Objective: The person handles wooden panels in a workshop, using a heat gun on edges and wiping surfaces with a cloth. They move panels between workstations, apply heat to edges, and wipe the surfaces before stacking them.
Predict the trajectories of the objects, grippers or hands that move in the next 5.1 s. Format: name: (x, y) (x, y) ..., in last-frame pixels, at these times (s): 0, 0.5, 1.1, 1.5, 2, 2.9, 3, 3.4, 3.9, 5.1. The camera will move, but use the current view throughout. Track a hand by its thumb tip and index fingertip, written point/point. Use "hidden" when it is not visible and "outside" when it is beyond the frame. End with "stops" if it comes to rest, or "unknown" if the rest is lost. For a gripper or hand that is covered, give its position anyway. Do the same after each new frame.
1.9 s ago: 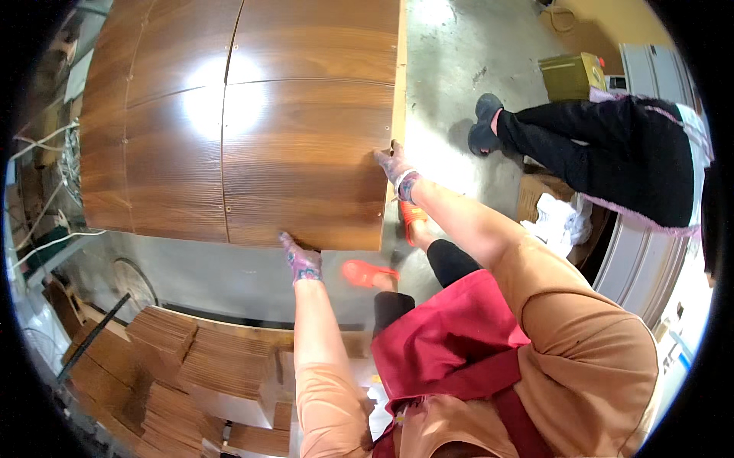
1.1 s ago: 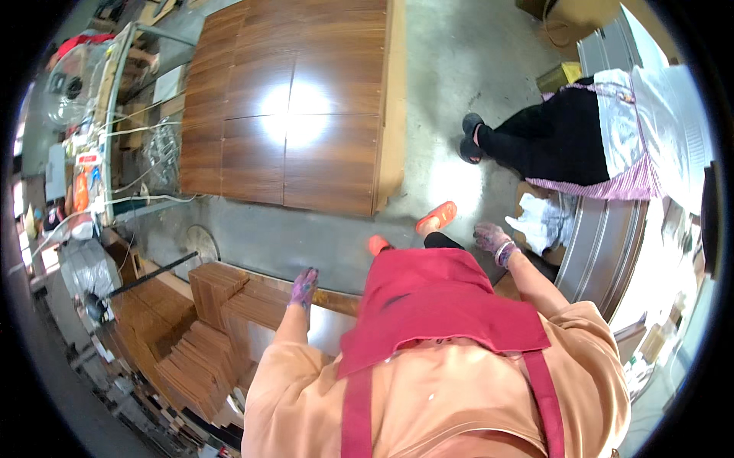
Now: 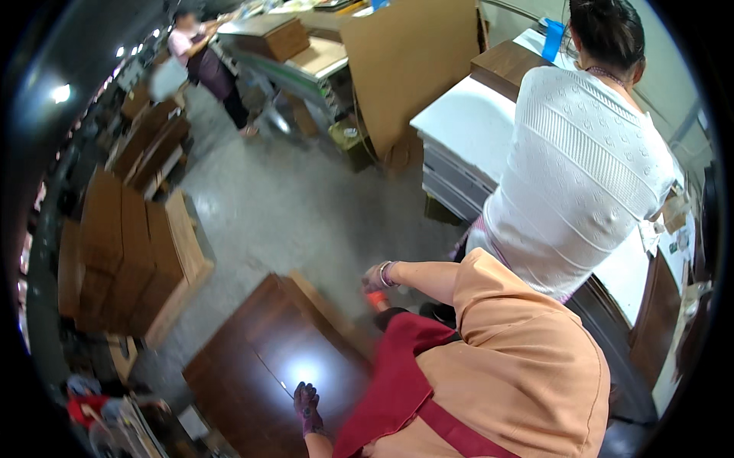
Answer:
large tan cardboard sheet: (409, 71) (409, 71) (409, 71) (433, 46) (471, 85) (397, 133) (398, 147) (403, 110) (391, 119) (404, 153)
yellow air gun with hose: hidden hidden (383, 34) (383, 34) (383, 34) (383, 34) (400, 43) (316, 108) (316, 109) (239, 92)
left hand: (305, 389)/(303, 383) (253, 255)/(258, 255) (327, 50)/(324, 44) (376, 46)/(376, 42) (398, 60)/(408, 52) (362, 82)/(364, 85) (356, 77)/(358, 78) (298, 99)/(302, 101) (290, 134)/(289, 135) (220, 104)/(219, 105)
right hand: (370, 291)/(370, 287) (337, 151)/(340, 157) (394, 49)/(393, 54) (395, 21)/(397, 24) (431, 35)/(434, 36) (347, 45)/(357, 41) (351, 45)/(361, 47) (347, 61)/(357, 63) (346, 67)/(355, 70) (371, 53)/(381, 54)

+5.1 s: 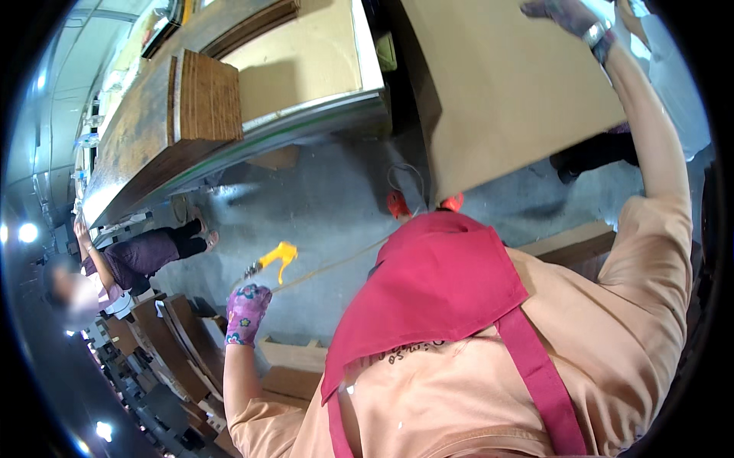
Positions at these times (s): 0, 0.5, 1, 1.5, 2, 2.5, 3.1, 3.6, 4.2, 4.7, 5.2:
large tan cardboard sheet: (510, 92) (542, 85) (486, 38) (467, 93) (490, 138) (585, 376) outside outside (542, 418) (550, 352) (550, 343)
yellow air gun with hose: (279, 255) (236, 106) (276, 91) (268, 98) (276, 114) (290, 142) hidden hidden hidden hidden hidden
left hand: (265, 293)/(264, 294) (232, 5)/outside outside outside outside (439, 120)/(466, 77) (596, 451)/(621, 439) unknown
right hand: (528, 11)/(522, 3) (618, 124)/(606, 105) (550, 199)/(549, 184) (492, 253)/(500, 250) (546, 262)/(543, 260) (572, 439)/(581, 437) outside outside (448, 432)/(450, 427) (468, 356)/(468, 353) (476, 346)/(475, 343)

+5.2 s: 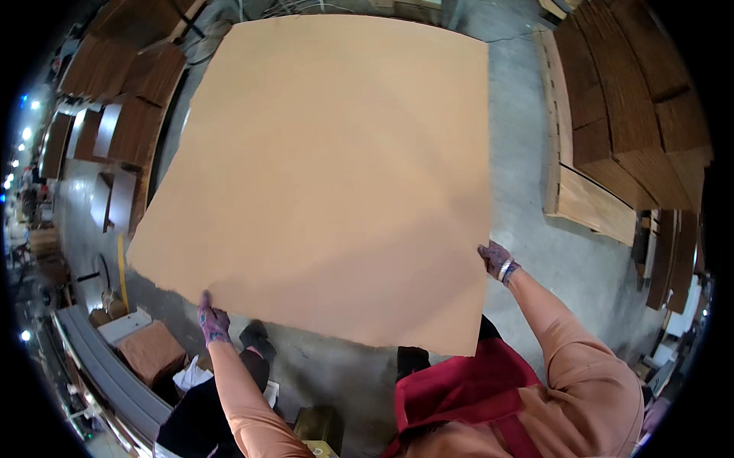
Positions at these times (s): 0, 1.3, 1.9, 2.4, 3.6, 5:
large tan cardboard sheet: (333, 183) (334, 197) (321, 149) (321, 149) (321, 149) hidden
left hand: (205, 292)/(210, 289) (364, 331)/(370, 321) (285, 387)/(292, 383) (318, 438)/(311, 429) (119, 392)/(120, 382) (74, 403)/(71, 401)
right hand: (479, 246)/(474, 242) (451, 327)/(451, 326) (466, 351)/(467, 351) (506, 351)/(514, 351) (236, 338)/(249, 336) (84, 236)/(86, 237)

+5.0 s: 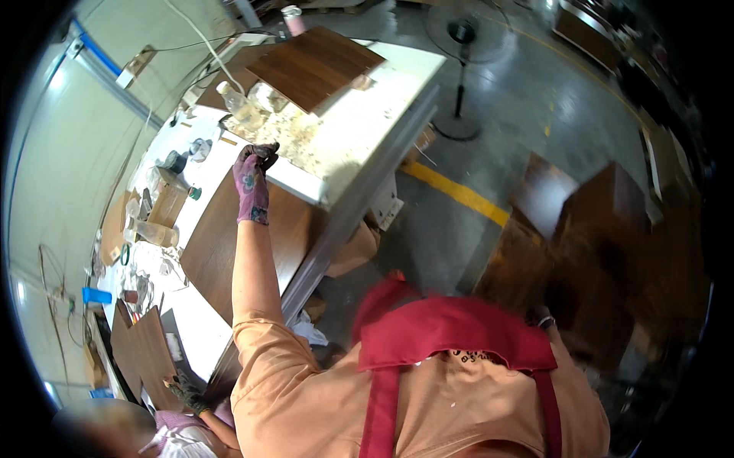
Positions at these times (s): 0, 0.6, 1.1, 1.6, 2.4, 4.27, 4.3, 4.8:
dark brown square wooden panel: (315, 66) (315, 66) (319, 63) (313, 57) (339, 39) (371, 24) (378, 18) (454, 31)
left hand: (258, 156)/(263, 152) (278, 115)/(282, 119) (276, 110)/(283, 112) (277, 95)/(279, 100) (318, 66)/(312, 65) (258, 72)/(245, 69) (259, 65)/(243, 64) outside
right hand: (525, 311)/(522, 314) (491, 135)/(488, 133) (373, 41)/(371, 37) (336, 33)/(337, 36) (378, 8)/(374, 8) (431, 38)/(426, 41) (431, 40)/(427, 44) (545, 65)/(537, 64)

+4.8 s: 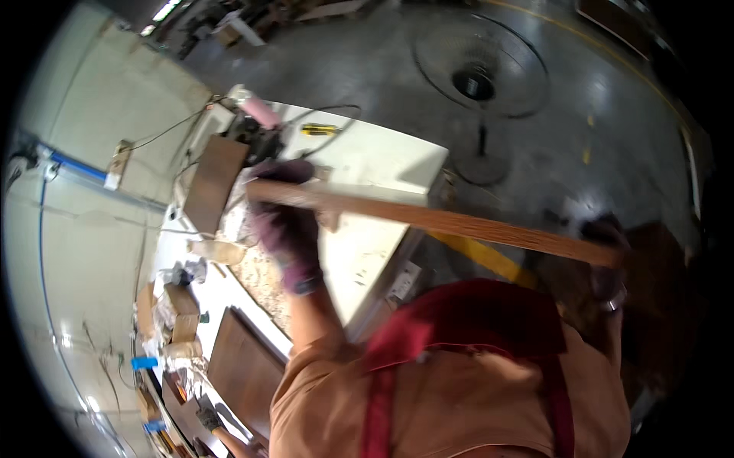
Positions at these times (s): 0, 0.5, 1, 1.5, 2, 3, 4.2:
dark brown square wooden panel: (436, 221) (459, 195) (580, 222) (674, 184) (651, 99) outside outside
left hand: (253, 192)/(271, 166) (299, 120)/(334, 102) (471, 82)/(498, 88) (618, 53)/(629, 72) outside/(599, 4) outside outside
right hand: (601, 253)/(591, 232) (595, 297)/(604, 275) (608, 315)/(614, 301) (685, 313)/(692, 308) (685, 209)/(688, 203) (618, 13)/(612, 4) outside

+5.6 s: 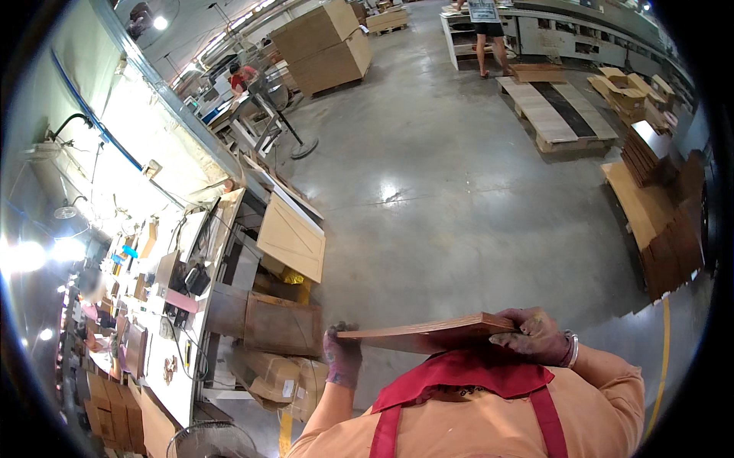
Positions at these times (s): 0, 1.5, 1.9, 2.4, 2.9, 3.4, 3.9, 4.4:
dark brown square wooden panel: (430, 334) (333, 98) (301, 94) (283, 90) (270, 95) (257, 103) (241, 116) (225, 134)
left hand: (329, 328)/(339, 326) (307, 121)/(312, 123) (281, 109)/(282, 111) (267, 102)/(268, 104) (255, 108)/(255, 109) (245, 113)/(248, 114) (230, 120)/(232, 123) (214, 135)/(215, 142)
right hand: (501, 338)/(487, 321) (345, 84)/(335, 85) (317, 86)/(306, 85) (296, 83)/(288, 83) (282, 86)/(274, 86) (270, 94)/(263, 95) (259, 110)/(250, 109) (244, 128)/(234, 128)

